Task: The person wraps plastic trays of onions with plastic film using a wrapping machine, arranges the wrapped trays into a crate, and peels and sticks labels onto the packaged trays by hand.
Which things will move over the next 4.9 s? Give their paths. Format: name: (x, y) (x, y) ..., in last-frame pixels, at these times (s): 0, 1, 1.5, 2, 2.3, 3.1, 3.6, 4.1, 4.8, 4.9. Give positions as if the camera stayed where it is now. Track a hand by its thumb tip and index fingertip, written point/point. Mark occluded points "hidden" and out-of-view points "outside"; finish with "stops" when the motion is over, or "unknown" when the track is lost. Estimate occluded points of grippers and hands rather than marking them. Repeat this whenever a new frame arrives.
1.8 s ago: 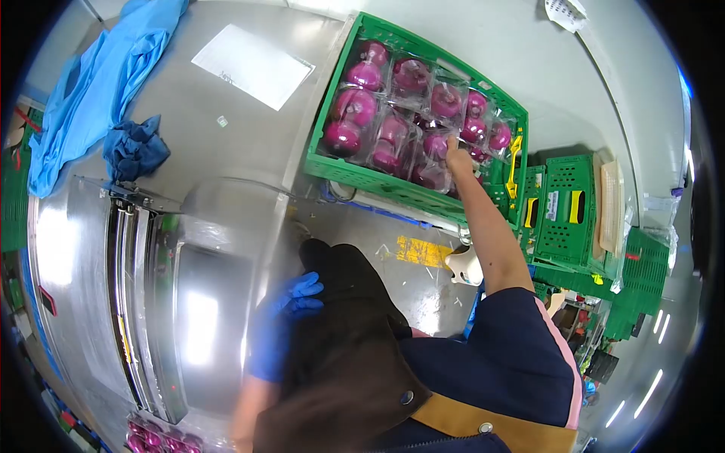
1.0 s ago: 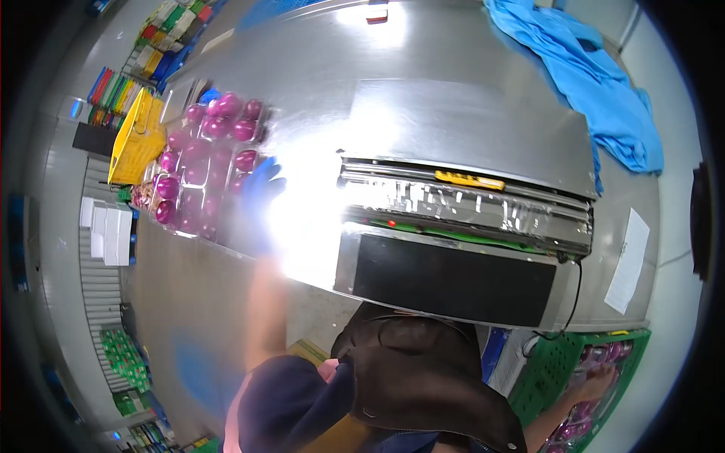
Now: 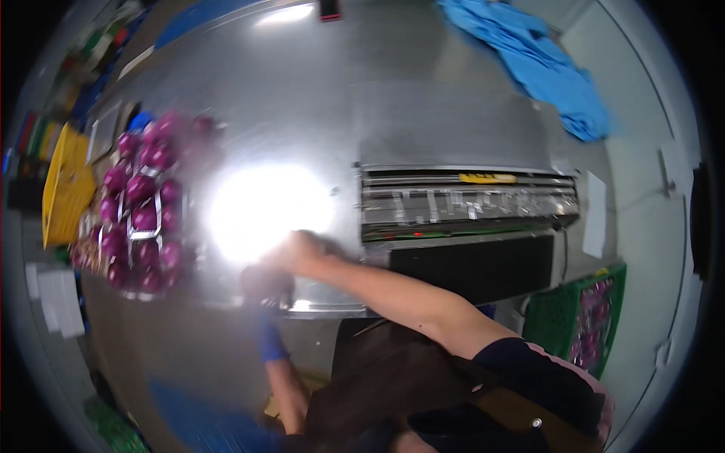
clear plastic tray of two red onions: (267, 283) (505, 132) (505, 132) (529, 249) (491, 274) (445, 339) (512, 371) (576, 367) (555, 368) hidden
clear plastic wrapping film: (459, 205) (471, 203) (486, 94) (481, 238) (464, 257) (464, 206) stops
left hand: (255, 303)/(255, 294) (409, 198)/(449, 174) (422, 64)/(411, 40) (474, 208)/(468, 226) (450, 246)/(440, 259) (412, 322)/(413, 322) (523, 348)/(522, 340) (568, 350)/(558, 354) (563, 312)/(559, 318) (564, 300)/(562, 304)
right hand: (265, 267)/(283, 227) (555, 199)/(547, 186) (596, 100)/(589, 84) (565, 204)/(560, 228) (532, 243)/(527, 248) (471, 321)/(464, 318) (554, 332)/(549, 316) (596, 369)/(583, 365) (568, 370)/(561, 369) (566, 372)/(565, 373)

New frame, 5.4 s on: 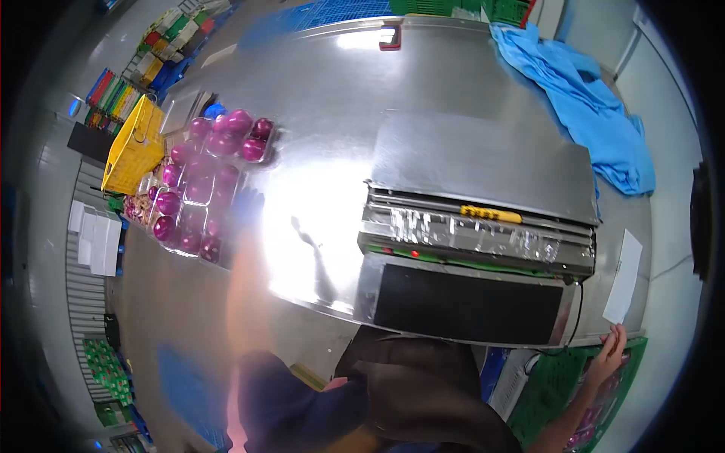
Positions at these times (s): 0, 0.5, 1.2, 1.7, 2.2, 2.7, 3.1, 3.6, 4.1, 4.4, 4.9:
clear plastic tray of two red onions: (257, 139) (260, 139) (256, 128) (311, 167) (443, 152) (500, 167) (501, 168) (501, 168) (504, 274) (475, 298) (448, 358)
clear plastic wrapping film: (470, 236) (470, 236) (470, 236) (470, 236) (470, 236) (470, 236) (478, 236) (487, 130) (478, 264) (461, 284) (477, 232)
left hand: (244, 191)/(248, 185) (242, 161)/(237, 159) (231, 160)/(231, 162) (259, 193)/(255, 199) (380, 172)/(392, 168) (447, 163)/(452, 182) (395, 210)/(432, 199) (398, 94)/(401, 78) (444, 227)/(435, 252) (414, 263)/(409, 277) (358, 313)/(347, 328)
right hand: (615, 341)/(618, 331) (575, 322)/(574, 316) (476, 202)/(472, 193) (344, 167)/(366, 158) (467, 140)/(500, 138) (536, 178)/(545, 165) (561, 248)/(549, 233) (601, 129)/(602, 115) (562, 243)/(552, 269) (534, 286)/(534, 287) (539, 336)/(535, 356)

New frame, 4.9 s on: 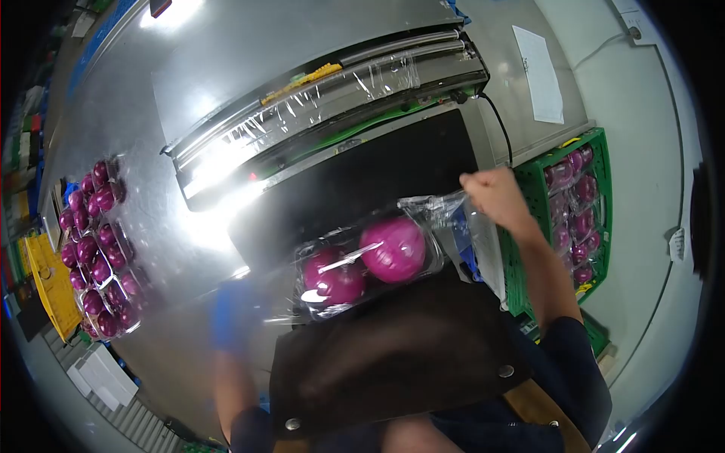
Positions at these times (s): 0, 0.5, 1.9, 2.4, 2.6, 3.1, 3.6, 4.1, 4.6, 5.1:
clear plastic tray of two red onions: (365, 260) (383, 282) (576, 319) (564, 297) (555, 293) (564, 294) stops
sheet of sticker labels: (538, 75) (538, 75) (538, 75) (538, 75) (538, 75) (538, 75) (538, 75) (551, 76) (572, 118) (605, 212)
left hand: (254, 272)/(259, 290) (344, 246)/(351, 246) (572, 294)/(577, 286) (552, 290)/(569, 290) (553, 290)/(569, 290) (553, 285)/(565, 285) (583, 255)/(586, 250) (580, 152)/(568, 144) (583, 118)/(578, 103) (630, 220)/(632, 193)
right hand: (461, 178)/(472, 202) (377, 262)/(388, 270) (592, 325)/(585, 317) (579, 295)/(572, 303) (573, 294)/(563, 296) (561, 290)/(569, 295) (607, 213)/(609, 208) (578, 111)/(579, 109) (603, 198)/(613, 182) (650, 248)/(648, 234)

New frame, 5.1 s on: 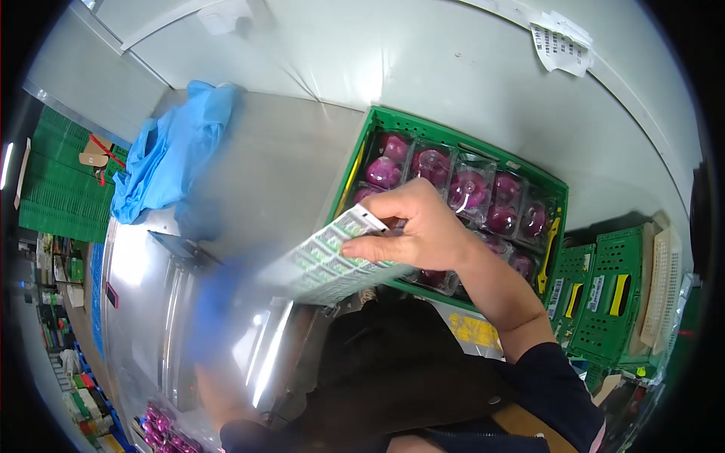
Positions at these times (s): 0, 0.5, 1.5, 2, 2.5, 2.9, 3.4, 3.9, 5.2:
sheet of sticker labels: (328, 263) (414, 281) (414, 304) (415, 298) (414, 295) (422, 295) (421, 302) (420, 302) (415, 307)
left hand: (263, 298)/(258, 261) (394, 266)/(391, 214) (407, 301)/(400, 289) (408, 301)/(408, 292) (408, 292)/(397, 297) (412, 305)/(414, 293) (413, 310)/(411, 301) (417, 327)/(416, 313) (426, 319)/(420, 314)
right hand: (354, 262)/(346, 240) (447, 266)/(441, 250) (465, 281)/(473, 276) (471, 287)/(469, 277) (470, 293)/(473, 283) (471, 290)/(475, 281) (469, 304)/(463, 278) (470, 312)/(465, 298) (444, 317)/(460, 292)

